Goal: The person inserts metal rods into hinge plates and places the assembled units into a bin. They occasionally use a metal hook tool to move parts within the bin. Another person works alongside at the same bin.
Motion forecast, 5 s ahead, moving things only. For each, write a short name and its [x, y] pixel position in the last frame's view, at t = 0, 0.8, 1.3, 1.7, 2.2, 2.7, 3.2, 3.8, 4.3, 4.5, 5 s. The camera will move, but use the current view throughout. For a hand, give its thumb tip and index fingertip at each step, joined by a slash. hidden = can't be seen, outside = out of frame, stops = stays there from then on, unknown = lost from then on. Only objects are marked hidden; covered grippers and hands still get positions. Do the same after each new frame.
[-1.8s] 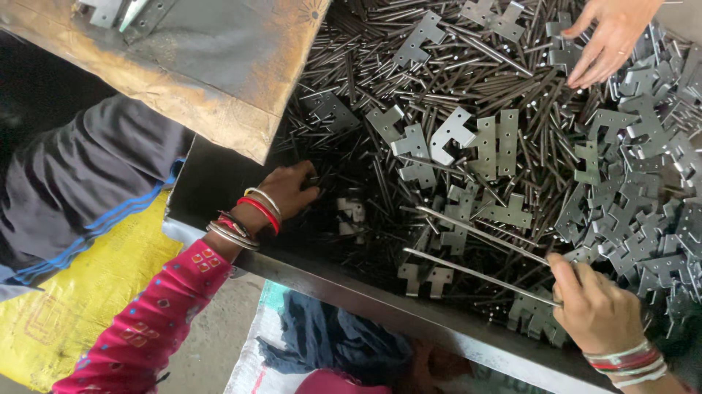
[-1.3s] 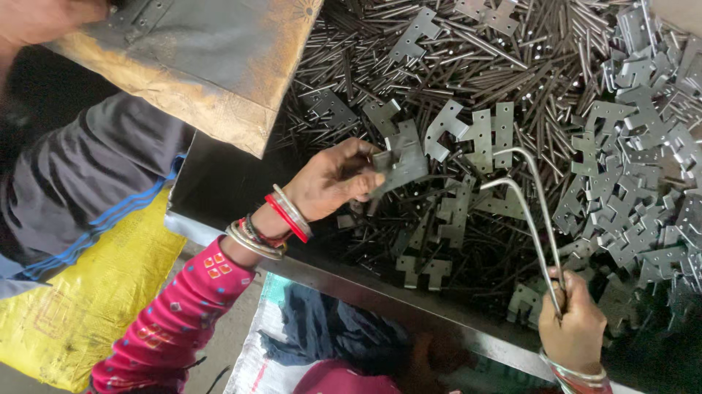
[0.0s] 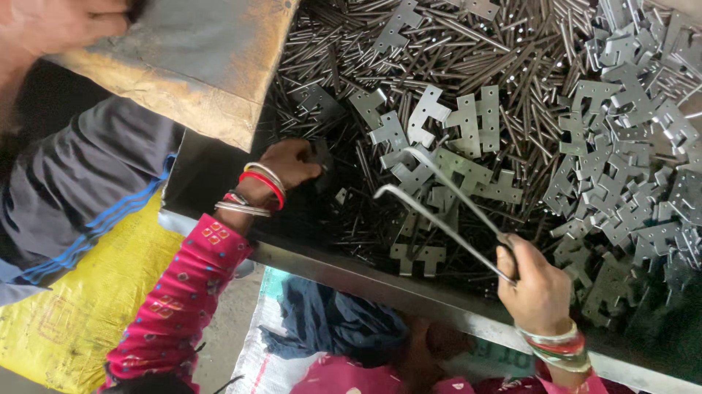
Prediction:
two-pronged metal hook tool: [455, 217] [429, 249] [482, 204] [513, 203] [536, 199] [536, 193] [623, 195] [681, 208] outside [662, 252] [602, 262]
notched steel hinge plate: [321, 162] [321, 161] [355, 199] [352, 193] [426, 194] [413, 193] hidden hidden hidden hidden hidden
notched steel hinge plate: [320, 104] [320, 104] [320, 104] [320, 104] [320, 104] [314, 90] [410, 126] hidden hidden hidden hidden
left hand: [317, 170]/[309, 160] [325, 172]/[329, 161] [357, 203]/[346, 189] [354, 190]/[351, 178] [429, 188]/[416, 152] [328, 116]/[320, 101] [464, 139]/[459, 106] [570, 237]/[590, 209] [623, 239]/[679, 229] [567, 231]/[614, 220] [501, 231]/[552, 223]
right hand: [500, 250]/[505, 236] [510, 276]/[491, 242] [524, 258]/[526, 245] [528, 269]/[530, 253] [530, 267]/[532, 258] [530, 261]/[540, 250] [536, 256]/[514, 250] [674, 309]/[671, 328] outside outside outside/[694, 337]

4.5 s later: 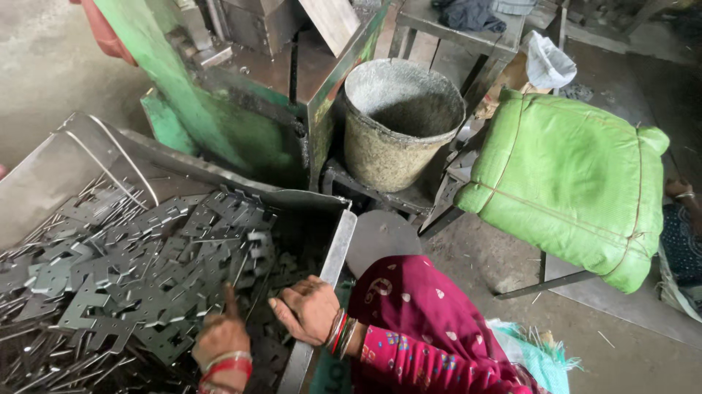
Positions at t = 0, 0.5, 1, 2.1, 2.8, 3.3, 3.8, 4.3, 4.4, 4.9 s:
two-pronged metal hook tool: [244, 274] [227, 353] [174, 384] [253, 296] [281, 273] stops
left hand: [231, 320]/[227, 282] outside/[196, 369] outside outside outside outside outside outside outside unknown
right hand: [271, 300]/[288, 303] [275, 311]/[283, 312] [284, 314]/[296, 312] [247, 303]/[267, 297] outside/[218, 388] outside outside outside outside outside

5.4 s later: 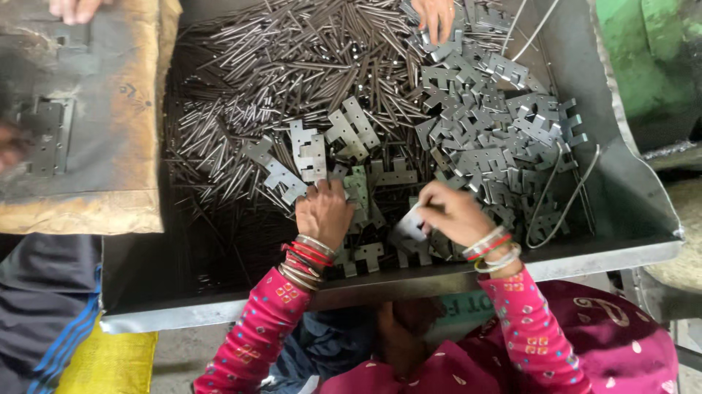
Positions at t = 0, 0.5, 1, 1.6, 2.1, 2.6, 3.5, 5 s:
notched steel hinge plate: [411, 224] [418, 176] [425, 180] [360, 201] [61, 113] [48, 142] hidden hidden
notched steel hinge plate: [324, 186] [297, 164] [292, 177] [347, 199] [53, 116] [33, 142] hidden hidden
notched steel hinge plate: hidden hidden hidden hidden [450, 190] [480, 189] [456, 180] hidden
notched steel hinge plate: hidden hidden hidden hidden [328, 190] [326, 174] [298, 147] hidden
left hand: [353, 204]/[336, 188] [307, 164]/[302, 163] [285, 162]/[290, 162] [340, 217]/[339, 208] [66, 131]/[33, 116] [333, 180]/[308, 177] [288, 166]/[288, 144] unknown
right hand: [421, 212]/[423, 203] [411, 181]/[408, 171] [412, 187]/[416, 180] [391, 224]/[394, 205] [435, 217]/[444, 201] [481, 185]/[468, 180] [464, 154]/[458, 155] [492, 231]/[505, 215]

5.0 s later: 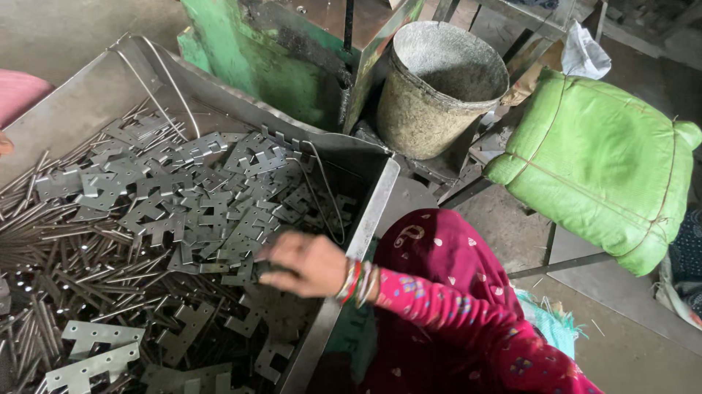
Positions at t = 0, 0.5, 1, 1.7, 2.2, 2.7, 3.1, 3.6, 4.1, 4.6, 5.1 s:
worn grey bucket: [441, 90] [448, 86] [476, 81] [460, 135] [448, 110] [289, 219] outside outside outside [96, 171] [340, 110]
right hand: [273, 280]/[270, 259] [440, 135]/[458, 95] [458, 149]/[461, 127] [453, 127]/[477, 116] [476, 86]/[489, 85] unknown

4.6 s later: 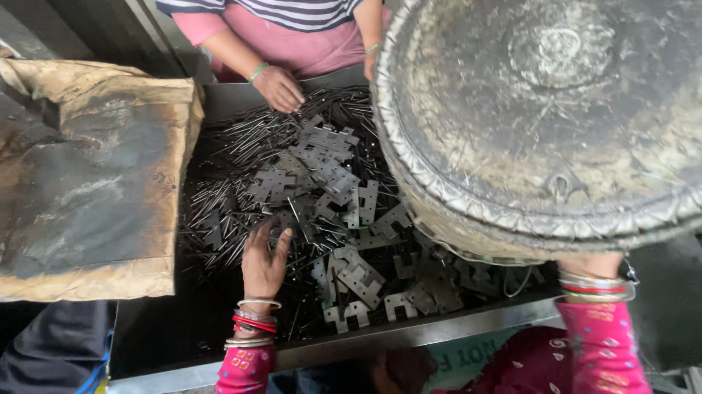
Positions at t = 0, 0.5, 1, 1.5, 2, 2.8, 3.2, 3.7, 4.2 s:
worn grey bucket: [543, 126] outside outside outside stops
notched steel hinge plate: hidden hidden hidden [415, 214] [407, 208] [337, 214] [352, 228] [364, 233] [155, 189]
notched steel hinge plate: hidden hidden hidden hidden [451, 208] [464, 187] hidden hidden hidden
notched steel hinge plate: hidden hidden hidden hidden hidden hidden [422, 172] [439, 228] [160, 190]
left hand: [289, 226]/[271, 212] [305, 237]/[291, 222] [316, 231]/[304, 215] [332, 240]/[322, 217] [408, 235]/[400, 214] [332, 219]/[330, 211] [344, 231]/[342, 225] [363, 241]/[353, 225] [158, 233]/[148, 212]

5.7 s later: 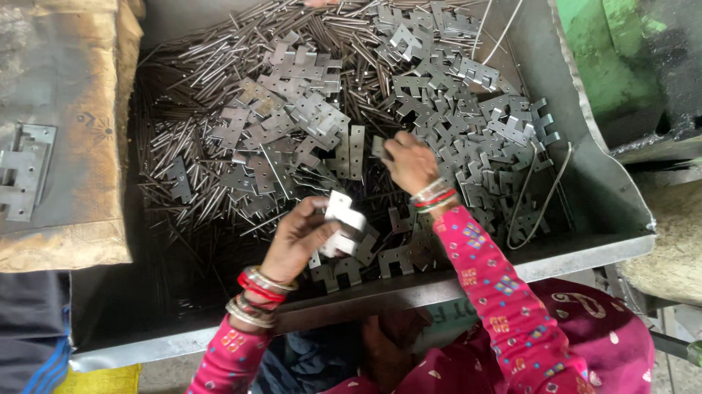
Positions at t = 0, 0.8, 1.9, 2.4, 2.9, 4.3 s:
notched steel hinge plate: [342, 222] [306, 209] [6, 177] [6, 177] hidden hidden
notched steel hinge plate: [382, 148] [319, 210] [20, 176] [20, 176] hidden hidden
notched steel hinge plate: hidden hidden [338, 214] [357, 225] [364, 216] outside
notched steel hinge plate: hidden hidden [460, 187] [408, 188] [368, 205] outside
left hand: [332, 222]/[336, 211] [300, 230]/[306, 212] [364, 256]/[368, 243] [345, 228]/[344, 224] [367, 231]/[353, 204] [59, 171]/[4, 159]
right hand: [384, 159]/[391, 150] [383, 218]/[386, 194] [477, 151]/[456, 157] [405, 200]/[408, 186] [375, 204]/[366, 194] [517, 184]/[521, 172]

